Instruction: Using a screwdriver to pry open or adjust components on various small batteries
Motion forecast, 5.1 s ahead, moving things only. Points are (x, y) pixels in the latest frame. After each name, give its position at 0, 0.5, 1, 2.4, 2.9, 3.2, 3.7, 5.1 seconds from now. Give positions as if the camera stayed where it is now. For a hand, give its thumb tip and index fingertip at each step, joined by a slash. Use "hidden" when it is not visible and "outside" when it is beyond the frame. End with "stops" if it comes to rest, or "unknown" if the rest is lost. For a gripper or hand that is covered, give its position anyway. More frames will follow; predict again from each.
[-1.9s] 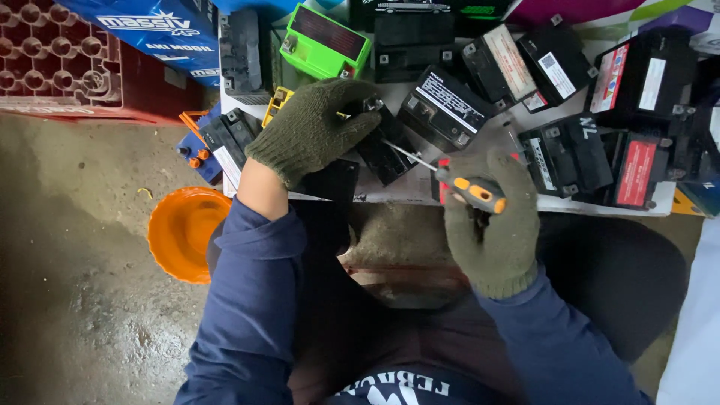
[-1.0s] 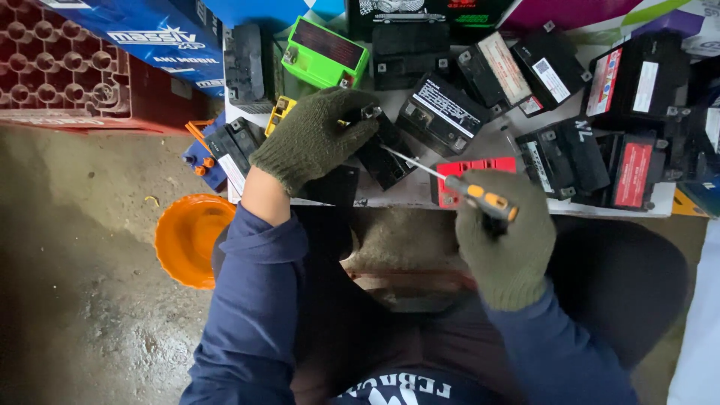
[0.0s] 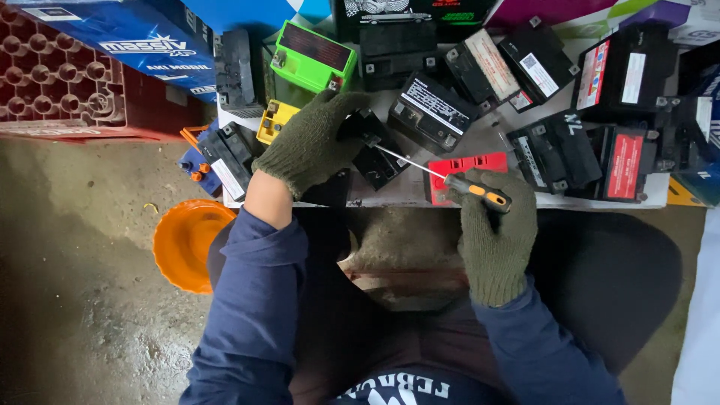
left hand: (361, 137)/(372, 95) (359, 125)/(368, 98) (359, 124)/(366, 101) (356, 126)/(359, 104) (352, 151)/(350, 136) (351, 152)/(355, 142) (350, 154)/(349, 151) (367, 147)/(356, 150)
right hand: (474, 188)/(495, 168) (467, 193)/(489, 183) (480, 193)/(483, 165) (471, 194)/(482, 183) (461, 188)/(485, 180) (466, 194)/(483, 177) (464, 197)/(460, 184) (467, 191)/(482, 180)

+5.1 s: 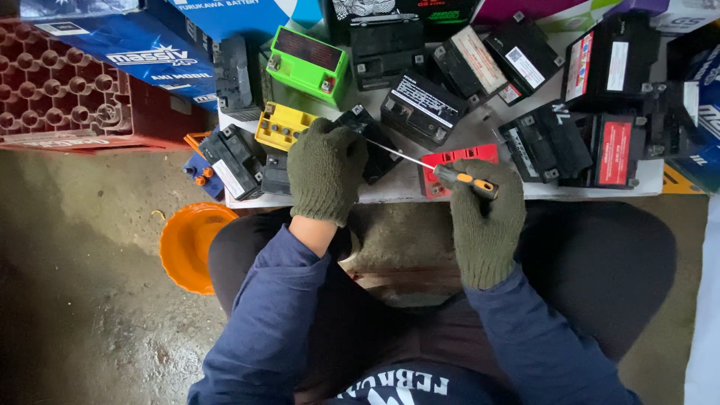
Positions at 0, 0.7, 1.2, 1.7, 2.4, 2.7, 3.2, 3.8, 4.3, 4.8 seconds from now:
screwdriver with gray and orange handle: (440, 170) (443, 169) (459, 168) (475, 164) (492, 159) (513, 183) (473, 210) (473, 208) (484, 180) (481, 135)
left hand: (359, 143)/(349, 146) (362, 143)/(351, 143) (371, 156)/(356, 149) (383, 164)/(373, 155) (377, 164)/(368, 163) (385, 175)/(377, 164) (437, 208)/(428, 197) (434, 216)/(440, 183) (418, 188)/(429, 169) (373, 146)/(377, 124)
right hand: (456, 180)/(470, 168) (463, 177)/(481, 167) (496, 171)/(511, 158) (496, 163)/(520, 147) (533, 160)/(560, 131) (553, 162)/(559, 134) (439, 206)/(434, 180) (439, 208)/(440, 172) (451, 158)/(454, 161) (462, 123)/(468, 101)

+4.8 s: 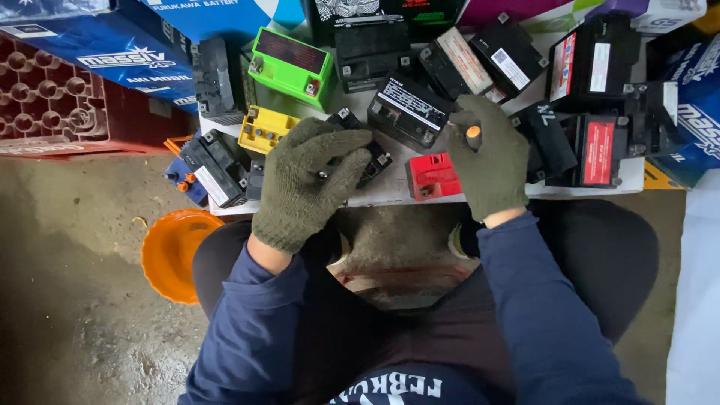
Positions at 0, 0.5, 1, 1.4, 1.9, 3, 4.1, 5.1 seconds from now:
screwdriver with gray and orange handle: (472, 139) (460, 137) (456, 139) (476, 137) (567, 150) (406, 166) (411, 172) (417, 158)
left hand: (366, 155)/(369, 133) (365, 151)/(367, 133) (354, 148)/(356, 125) (336, 148)/(337, 105) (354, 143)/(353, 122) (340, 121)/(328, 121) (336, 113)/(325, 111) (340, 115)/(330, 113)
right hand: (453, 127)/(459, 105) (444, 120)/(457, 90) (444, 124)/(453, 98) (453, 126)/(470, 92) (622, 125)/(655, 96) (432, 172)/(458, 142) (416, 187)/(434, 166) (424, 175)/(441, 150)

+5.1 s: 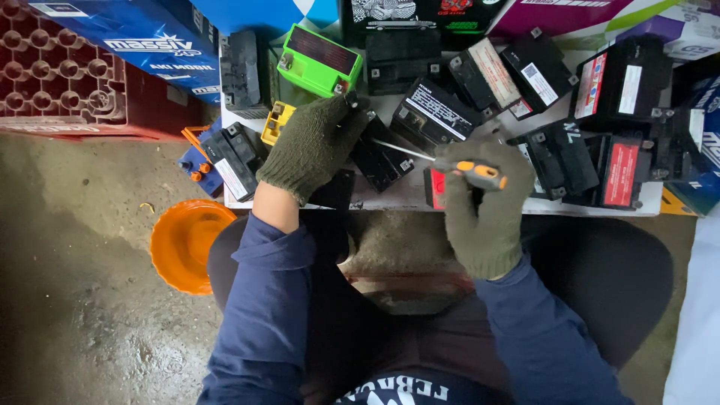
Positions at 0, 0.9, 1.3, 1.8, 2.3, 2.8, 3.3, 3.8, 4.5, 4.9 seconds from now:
screwdriver with gray and orange handle: (444, 163) (454, 158) (438, 174) (425, 188) (423, 186) (427, 160) (454, 153) (456, 155) stops
right hand: (449, 182)/(470, 158) (457, 177)/(467, 160) (456, 180)/(468, 157) (451, 192)/(466, 162) (450, 192)/(466, 155) (458, 174)/(478, 128) (470, 160)/(510, 127) (463, 163)/(511, 136) (453, 172)/(499, 144) (466, 163)/(506, 147)

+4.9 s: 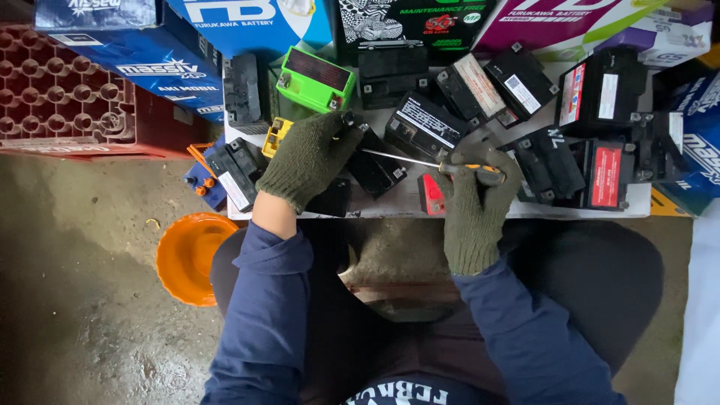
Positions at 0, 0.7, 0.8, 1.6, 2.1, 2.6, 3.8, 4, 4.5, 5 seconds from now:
screwdriver with gray and orange handle: (442, 166) (432, 179) (425, 187) (439, 165) (437, 171) (440, 165) (426, 185) (379, 178) (423, 190) (420, 187)
right hand: (452, 170)/(489, 154) (446, 176)/(484, 164) (445, 180)/(484, 168) (445, 164)/(481, 155) (441, 176)/(471, 153) (449, 173)/(472, 160) (397, 185)/(401, 185) (364, 184)/(365, 159) (360, 184)/(365, 168) (361, 183)/(364, 167)

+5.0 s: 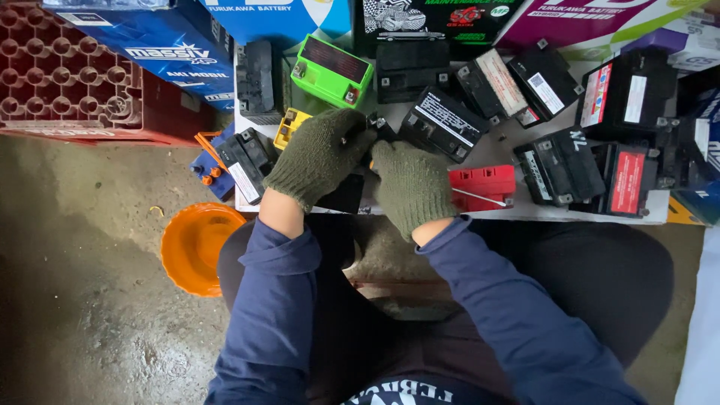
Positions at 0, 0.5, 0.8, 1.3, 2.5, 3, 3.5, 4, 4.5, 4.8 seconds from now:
screwdriver with gray and orange handle: (436, 185) (468, 164) (512, 169) (521, 175) (553, 199) (556, 178) (561, 172) (629, 156) (645, 154) (674, 138)
left hand: (374, 135)/(366, 129) (391, 173)/(386, 110) (461, 182)/(469, 169) (485, 182)/(490, 167) (520, 213)/(520, 211) (477, 155)/(478, 146) (453, 144)/(442, 134) (443, 137)/(446, 132) (446, 143)/(446, 138) (476, 149)/(493, 132)
right hand: (376, 178)/(379, 162) (447, 169)/(448, 158) (482, 172)/(473, 175) (497, 182)/(468, 174) (521, 213)/(515, 213) (529, 181)/(517, 180) (528, 170)/(530, 153) (614, 120)/(593, 125) (679, 122)/(678, 100) outside

